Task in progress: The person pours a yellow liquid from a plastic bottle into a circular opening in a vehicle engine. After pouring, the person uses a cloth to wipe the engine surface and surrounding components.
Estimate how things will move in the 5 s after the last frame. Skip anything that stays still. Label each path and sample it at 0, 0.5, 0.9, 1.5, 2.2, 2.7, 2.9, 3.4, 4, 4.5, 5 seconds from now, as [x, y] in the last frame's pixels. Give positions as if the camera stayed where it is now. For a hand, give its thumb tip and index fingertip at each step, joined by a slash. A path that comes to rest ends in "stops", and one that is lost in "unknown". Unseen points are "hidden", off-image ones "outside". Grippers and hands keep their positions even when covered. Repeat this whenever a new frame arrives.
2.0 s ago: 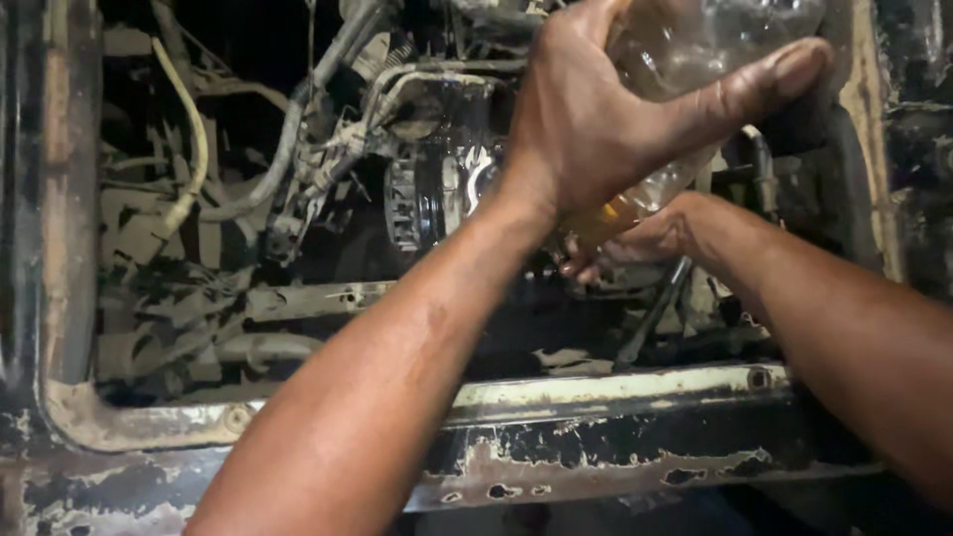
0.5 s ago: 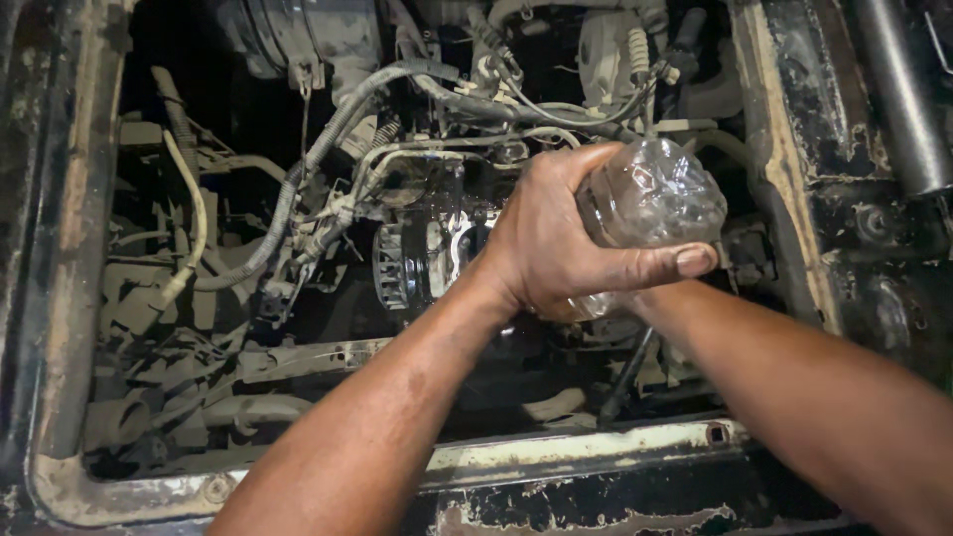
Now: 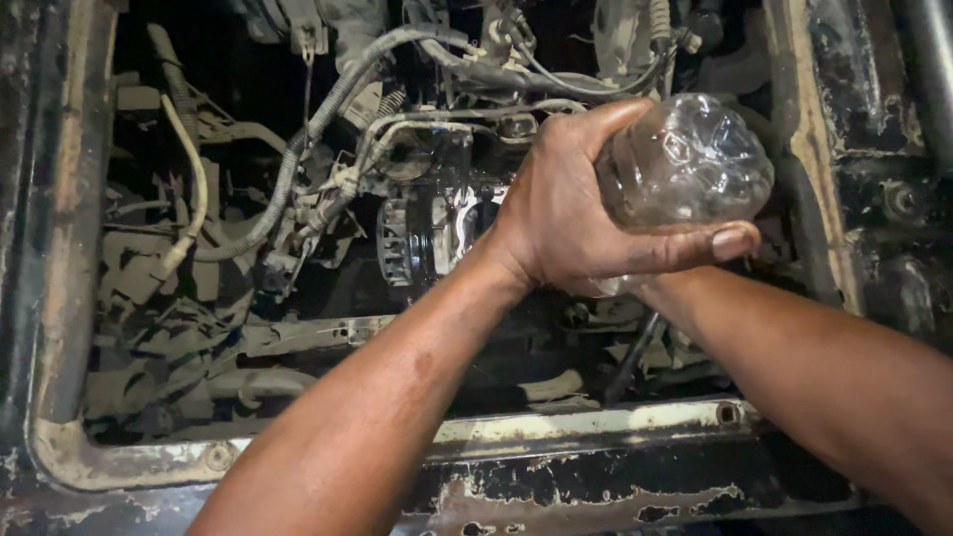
clear plastic bottle: [673, 179] [662, 172] [644, 135] [635, 137] [616, 130] [596, 113] [595, 115] [696, 125] [664, 113] [659, 74] [650, 91]
left hand: [724, 255]/[690, 163] [709, 236]/[682, 135] [719, 167]/[663, 110] [686, 178]/[655, 81] [670, 154]/[634, 73] [667, 144]/[618, 59] [669, 135]/[615, 55] [704, 195]/[654, 59] [644, 132]/[615, 17] [635, 198]/[616, 46] [561, 142]/[543, 107]
right hand: [572, 204]/[550, 194] [585, 175]/[561, 165] [578, 154]/[555, 149] [567, 181]/[542, 174] [566, 193]/[542, 197] [543, 230]/[532, 203] [539, 229]/[527, 205] [685, 241]/[629, 157] [644, 148]/[651, 124] [723, 55]/[715, 27] [668, 41]/[664, 37]

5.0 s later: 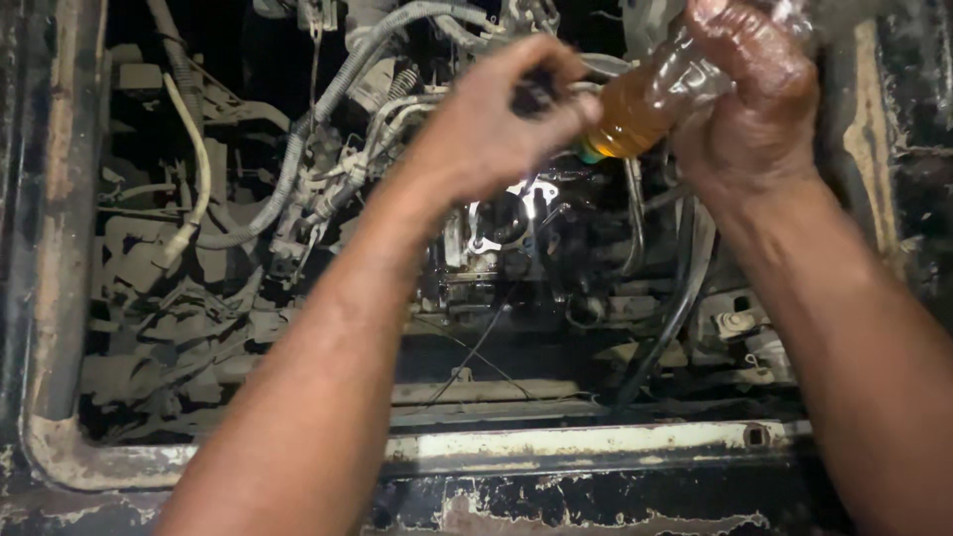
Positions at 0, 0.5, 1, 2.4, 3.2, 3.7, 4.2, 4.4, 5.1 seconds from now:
clear plastic bottle: [692, 71] [692, 80] [700, 77] [689, 78] [667, 86] [654, 93] [668, 90] stops
green bottle cap: [590, 153] [596, 179] [595, 167] [586, 165] [577, 186] [565, 195] [586, 176] [585, 176] [579, 187]
left hand: [588, 127]/[569, 88] [513, 151]/[500, 174] [504, 144]/[467, 154] [495, 165]/[452, 147] [492, 181]/[475, 168] [493, 190]/[478, 170] [494, 185]/[477, 162] [501, 181]/[478, 177] [505, 190]/[492, 199]
right hand: [719, 13]/[713, 9] [685, 37]/[690, 50] [719, 24]/[711, 40] [707, 13]/[694, 24] [691, 20]/[671, 36] [649, 45]/[649, 64] [647, 42]/[664, 41] [643, 40]/[659, 50] [679, 30]/[672, 54]

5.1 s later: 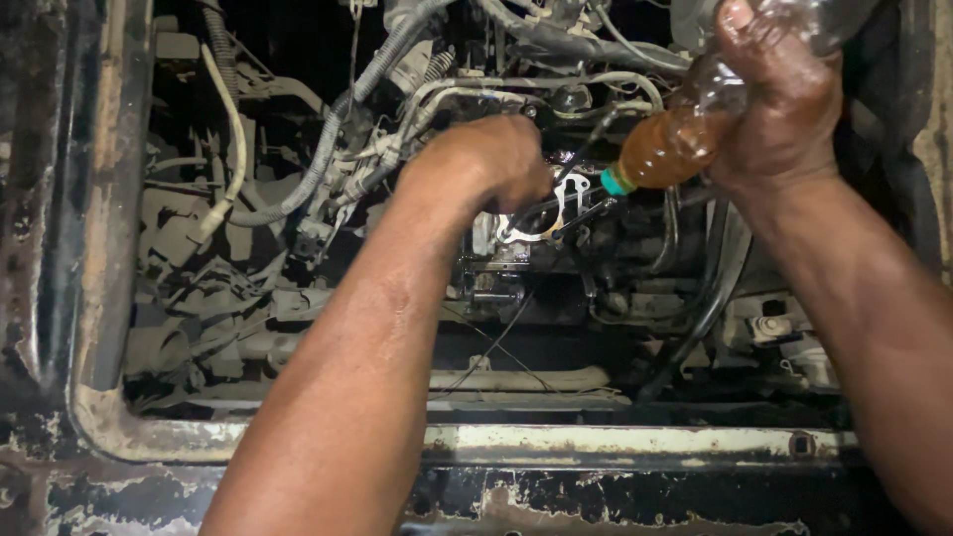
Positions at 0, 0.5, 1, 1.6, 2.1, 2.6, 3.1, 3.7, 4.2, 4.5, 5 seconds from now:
clear plastic bottle: [718, 86] [702, 96] [742, 83] [725, 121] [702, 122] [685, 132] [686, 132] [663, 146] [659, 145] [656, 148] [680, 113]
green bottle cap: [614, 183] [601, 193] [641, 187] [635, 232] [623, 233] [623, 238] [616, 234] [599, 258] [586, 252] [591, 259] [581, 192]
left hand: [534, 183]/[520, 191] [532, 197]/[523, 202] [518, 176]/[490, 175] [468, 308]/[541, 262] [493, 296]/[531, 274] [515, 250]/[541, 266] [520, 301]/[569, 304] [447, 237]/[483, 251] [411, 297]/[474, 292] [421, 296]/[488, 288] [442, 263]/[482, 237]
right hand: [732, 25]/[722, 49] [704, 52]/[702, 56] [755, 37]/[752, 51] [721, 59]/[731, 92] [716, 55]/[704, 77] [677, 75]/[680, 117] [678, 80]/[678, 107] [641, 105]/[660, 128] [651, 96]/[651, 106] [634, 109]/[635, 119] [686, 67]/[679, 96]

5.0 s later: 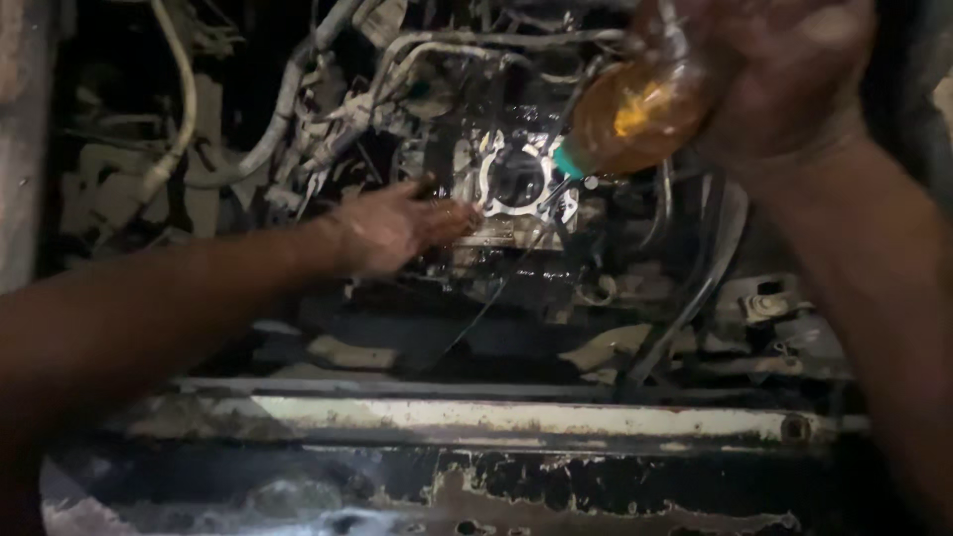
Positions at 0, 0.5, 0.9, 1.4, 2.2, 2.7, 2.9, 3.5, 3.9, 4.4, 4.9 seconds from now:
clear plastic bottle: [673, 71] [670, 63] [684, 40] [681, 60] [699, 50] [679, 59] [675, 53] outside [663, 39] [670, 109] [661, 117]
green bottle cap: [566, 161] [570, 164] [579, 132] [602, 159] [608, 137] [594, 144] [581, 150] [574, 6] [615, 9] [638, 37] [638, 55]
left hand: [427, 244]/[471, 218] [435, 213]/[469, 192] [442, 178]/[461, 146] [446, 236]/[467, 182] [468, 236]/[483, 196] [441, 142]/[442, 138] [518, 106]/[559, 58] [581, 38]/outside [639, 46]/outside [649, 80]/outside [608, 55]/[573, 60]
right hand: [681, 18]/[673, 52] [687, 16]/[688, 19] outside/[704, 7] outside/[683, 17] outside/[711, 12] [682, 7]/[681, 18] [685, 0]/[678, 13] outside [628, 202]/outside [650, 212]/[613, 72] [644, 193]/[652, 33]

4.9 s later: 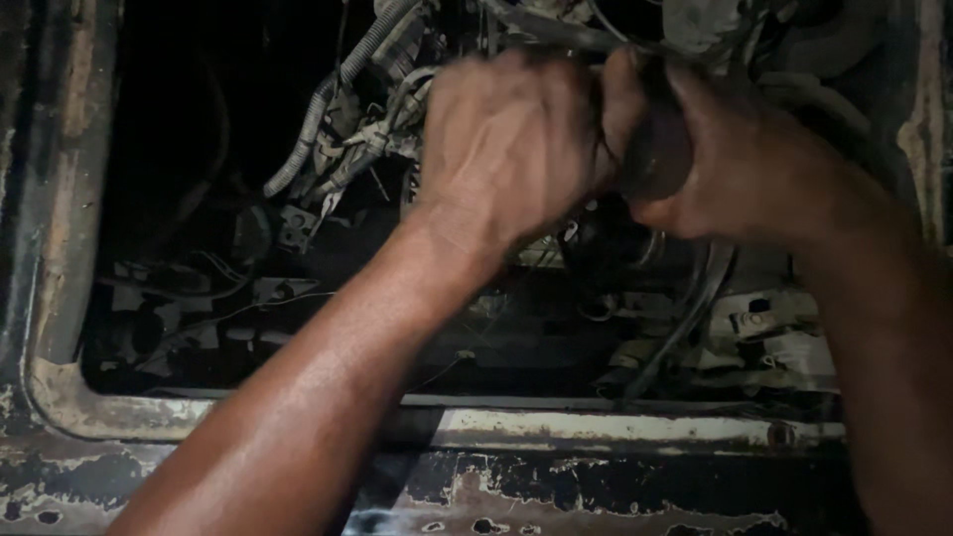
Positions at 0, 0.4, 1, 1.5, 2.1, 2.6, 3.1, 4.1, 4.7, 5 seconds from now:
clear plastic bottle: [658, 146] [659, 142] [678, 166] [702, 225] [692, 241] [691, 245] [693, 251] [693, 250] [678, 239] [674, 232]
green bottle cap: [639, 94] [638, 104] [514, 57] [510, 68] [511, 72] hidden hidden hidden hidden hidden
left hand: [610, 91]/[577, 93] [628, 140]/[641, 49] [554, 36]/[521, 70] [541, 56]/[511, 80] [544, 59]/[511, 85] [540, 64]/[508, 87] [543, 64]/[511, 88] [542, 65]/[512, 88] [549, 72]/[517, 86] [558, 75]/[523, 95]
right hand: [641, 215]/[650, 67] [640, 214]/[615, 87] [672, 241]/[664, 124] [678, 276]/[665, 181] [670, 291]/[646, 199] [665, 300]/[654, 197] [672, 300]/[666, 196] [624, 284]/[661, 250] [600, 257]/[650, 231] [596, 260]/[651, 222]

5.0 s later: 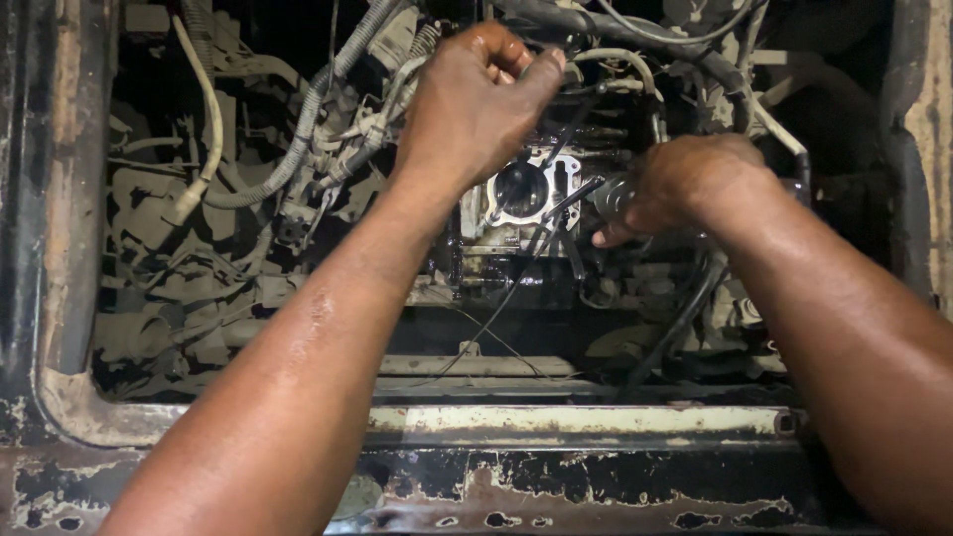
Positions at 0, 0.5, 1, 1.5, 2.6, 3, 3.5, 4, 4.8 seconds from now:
clear plastic bottle: [677, 216] [725, 195] [674, 154] [667, 110] [648, 143] [618, 113] [666, 91] hidden hidden
green bottle cap: hidden hidden [552, 75] [608, 79] [595, 91] [563, 55] [597, 9] hidden hidden
left hand: [556, 60]/[521, 82] [582, 80]/[554, 106] [576, 100]/[568, 58] [638, 62]/[617, 53] [604, 104]/[605, 76] [605, 48]/[586, 40] [598, 22]/[595, 2] [550, 76]/[540, 37] outside
right hand: [598, 247]/[654, 207] [603, 253]/[641, 195] [637, 216]/[682, 121] [636, 190]/[661, 27] [625, 218]/[638, 91] [600, 196]/[637, 26] [646, 173]/[686, 52] [597, 104]/outside [551, 88]/outside

